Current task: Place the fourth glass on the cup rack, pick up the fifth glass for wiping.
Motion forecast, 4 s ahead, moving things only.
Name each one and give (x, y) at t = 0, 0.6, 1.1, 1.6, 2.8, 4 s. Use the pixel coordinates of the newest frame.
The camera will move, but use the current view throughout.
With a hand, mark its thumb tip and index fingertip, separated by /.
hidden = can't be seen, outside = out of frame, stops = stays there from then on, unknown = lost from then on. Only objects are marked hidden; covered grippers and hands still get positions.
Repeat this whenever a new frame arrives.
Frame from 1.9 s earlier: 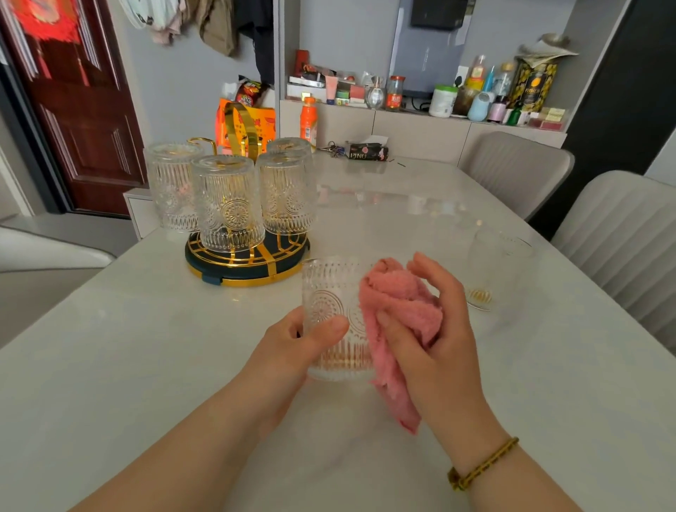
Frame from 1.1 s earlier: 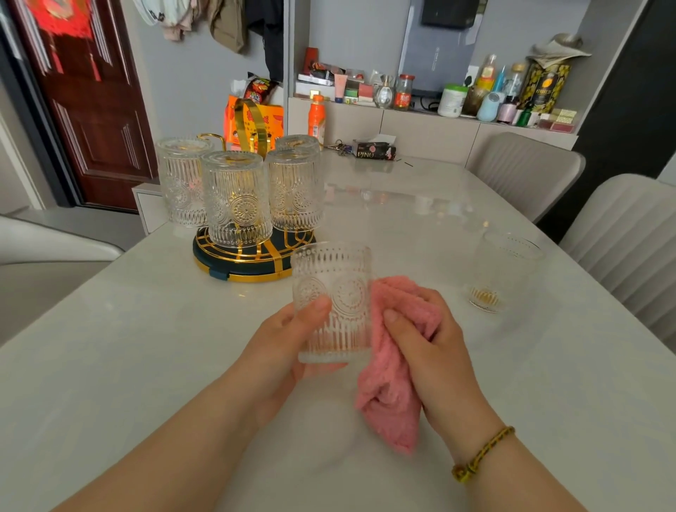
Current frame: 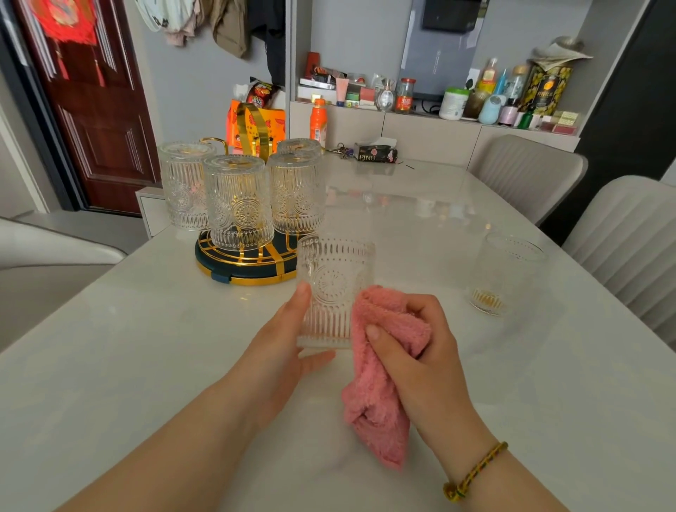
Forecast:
clear embossed drinking glass: (334, 292) (354, 309) (335, 292) (349, 291) (351, 300) (365, 304)
pink cloth: (380, 369) (396, 340) (386, 362) (390, 363) (394, 347) (415, 338)
left hand: (308, 286)/(341, 283) (362, 347)/(352, 312) (342, 321)/(345, 300) (349, 321)/(359, 300) (356, 342)/(367, 315) (373, 349)/(378, 315)
right hand: (367, 333)/(380, 309) (378, 323)/(387, 289) (359, 319)/(382, 306) (392, 313)/(396, 298) (372, 324)/(382, 303) (399, 303)/(421, 289)

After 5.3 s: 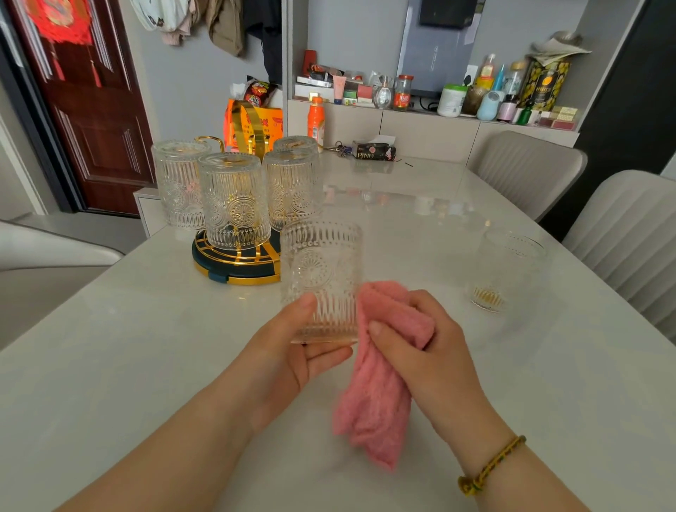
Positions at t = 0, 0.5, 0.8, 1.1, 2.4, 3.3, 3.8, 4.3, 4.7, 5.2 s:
clear embossed drinking glass: (321, 283) (343, 296) (340, 290) (335, 289) (347, 300) (345, 298) (338, 301) (325, 286) (355, 305) (353, 305)
pink cloth: (380, 369) (391, 358) (390, 359) (379, 348) (403, 338) (394, 348) (385, 337) (380, 359) (414, 330) (408, 337)
left hand: (329, 312)/(350, 293) (346, 326)/(362, 304) (349, 319)/(354, 303) (348, 303)/(347, 303) (365, 340)/(368, 313) (338, 317)/(355, 309) (371, 334)/(343, 299) (341, 320)/(352, 291) (361, 339)/(378, 311) (362, 339)/(375, 317)
right hand: (359, 324)/(372, 312) (387, 301)/(401, 295) (380, 306)/(391, 305) (365, 322)/(374, 296) (388, 311)/(395, 285) (385, 296)/(398, 291) (370, 322)/(382, 278) (366, 313)/(381, 307) (402, 298)/(417, 280) (386, 300)/(407, 280)

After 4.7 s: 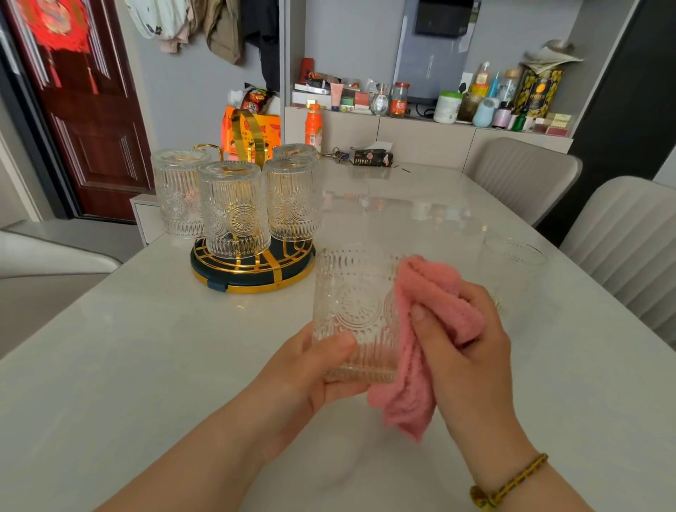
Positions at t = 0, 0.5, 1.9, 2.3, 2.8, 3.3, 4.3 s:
clear embossed drinking glass: (358, 315) (356, 315) (347, 303) (332, 291) (345, 296) (356, 290) (354, 296)
pink cloth: (418, 340) (412, 347) (400, 343) (388, 367) (393, 369) (409, 353) (411, 351)
left hand: (366, 352)/(380, 320) (367, 351)/(377, 326) (346, 345)/(364, 319) (324, 327)/(349, 295) (332, 334)/(358, 299) (349, 321)/(353, 310) (360, 358)/(365, 310)
right hand: (406, 308)/(421, 289) (390, 310)/(410, 290) (371, 332)/(385, 304) (365, 333)/(381, 324) (386, 320)/(397, 319) (395, 312)/(415, 308) (399, 315)/(414, 298)

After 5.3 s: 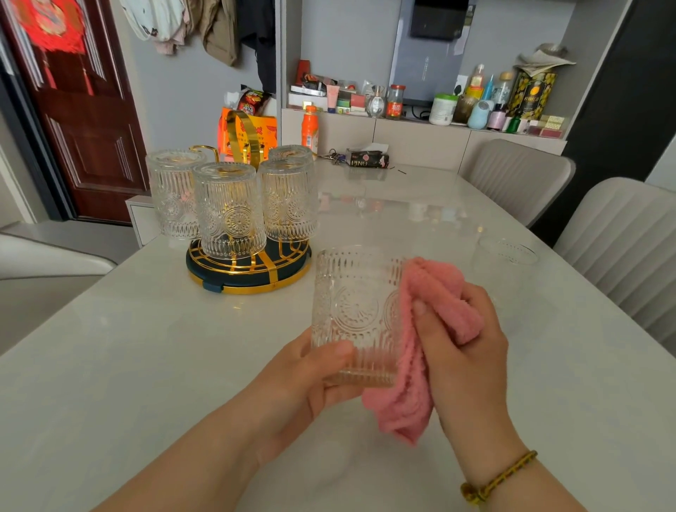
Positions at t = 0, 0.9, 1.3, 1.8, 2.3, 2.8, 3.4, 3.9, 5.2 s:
clear embossed drinking glass: (358, 317) (340, 298) (340, 310) (334, 301) (333, 299) (369, 333) (374, 337) (379, 344) (379, 355)
pink cloth: (417, 343) (397, 346) (393, 337) (384, 354) (384, 366) (463, 329) (466, 329) (402, 333) (393, 355)
left hand: (361, 363)/(379, 330) (347, 320)/(349, 304) (371, 362)/(365, 319) (346, 349)/(363, 319) (337, 346)/(367, 318) (354, 394)/(363, 319) (335, 415)/(377, 328) (344, 396)/(378, 336) (376, 347)/(365, 327)
right hand: (402, 295)/(425, 292) (387, 308)/(396, 282) (372, 332)/(397, 277) (372, 329)/(387, 307) (370, 326)/(388, 317) (437, 288)/(448, 260) (410, 279)/(392, 258) (411, 312)/(393, 295) (404, 307)/(414, 364)

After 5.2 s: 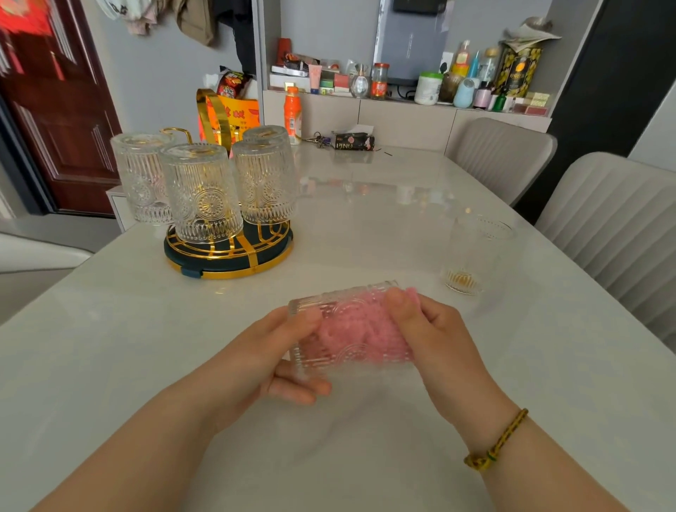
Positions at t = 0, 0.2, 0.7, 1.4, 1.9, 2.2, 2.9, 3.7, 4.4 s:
clear embossed drinking glass: (351, 329) (356, 324) (337, 326) (329, 330) (337, 321) (336, 328) (332, 331) (353, 313) (359, 313)
pink cloth: (364, 329) (372, 326) (347, 328) (335, 333) (353, 323) (346, 332) (337, 335) (367, 319) (373, 317)
left hand: (345, 321)/(339, 304) (336, 368)/(328, 269) (292, 293)/(335, 306) (295, 294)/(333, 306) (294, 365)/(314, 254) (321, 316)/(338, 302) (291, 279)/(328, 294) (312, 331)/(343, 289) (313, 328)/(338, 281)
right hand: (372, 281)/(386, 337) (406, 276)/(365, 308) (359, 330)/(343, 321) (337, 350)/(325, 316) (348, 347)/(342, 306) (339, 346)/(338, 324) (327, 344)/(329, 326) (373, 312)/(359, 303) (384, 308)/(362, 300)

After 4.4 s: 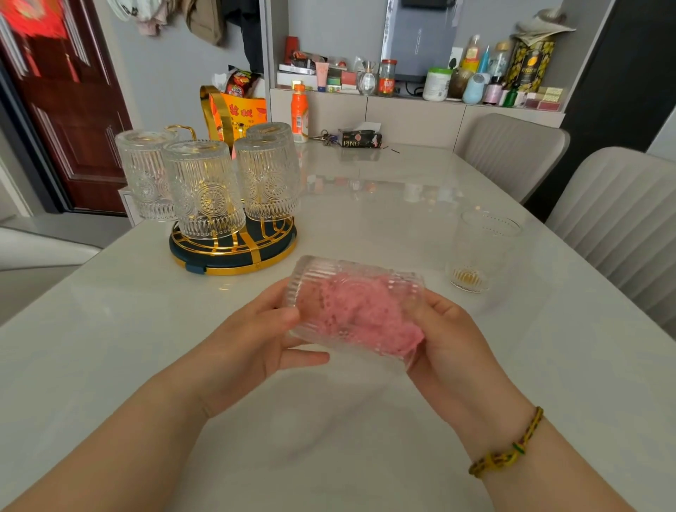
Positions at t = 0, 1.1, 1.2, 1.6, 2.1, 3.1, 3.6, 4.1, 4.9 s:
clear embossed drinking glass: (355, 309) (327, 315) (317, 300) (274, 257) (291, 260) (289, 266) (286, 265) (278, 264) (288, 267)
pink cloth: (370, 314) (337, 320) (347, 306) (375, 283) (398, 318) (336, 378) (368, 342) (376, 348) (341, 395)
left hand: (305, 324)/(336, 278) (292, 288)/(323, 296) (284, 284)/(315, 285) (252, 269)/(265, 224) (264, 281)/(283, 232) (341, 325)/(338, 274) (337, 334)/(323, 275) (322, 317)/(318, 266) (353, 332)/(331, 271)
right hand: (381, 305)/(359, 296) (349, 329)/(339, 310) (356, 313)/(355, 289) (383, 323)/(380, 253) (399, 281)/(389, 286) (334, 309)/(302, 337) (365, 303)/(340, 324) (364, 315)/(344, 334) (322, 322)/(294, 336)

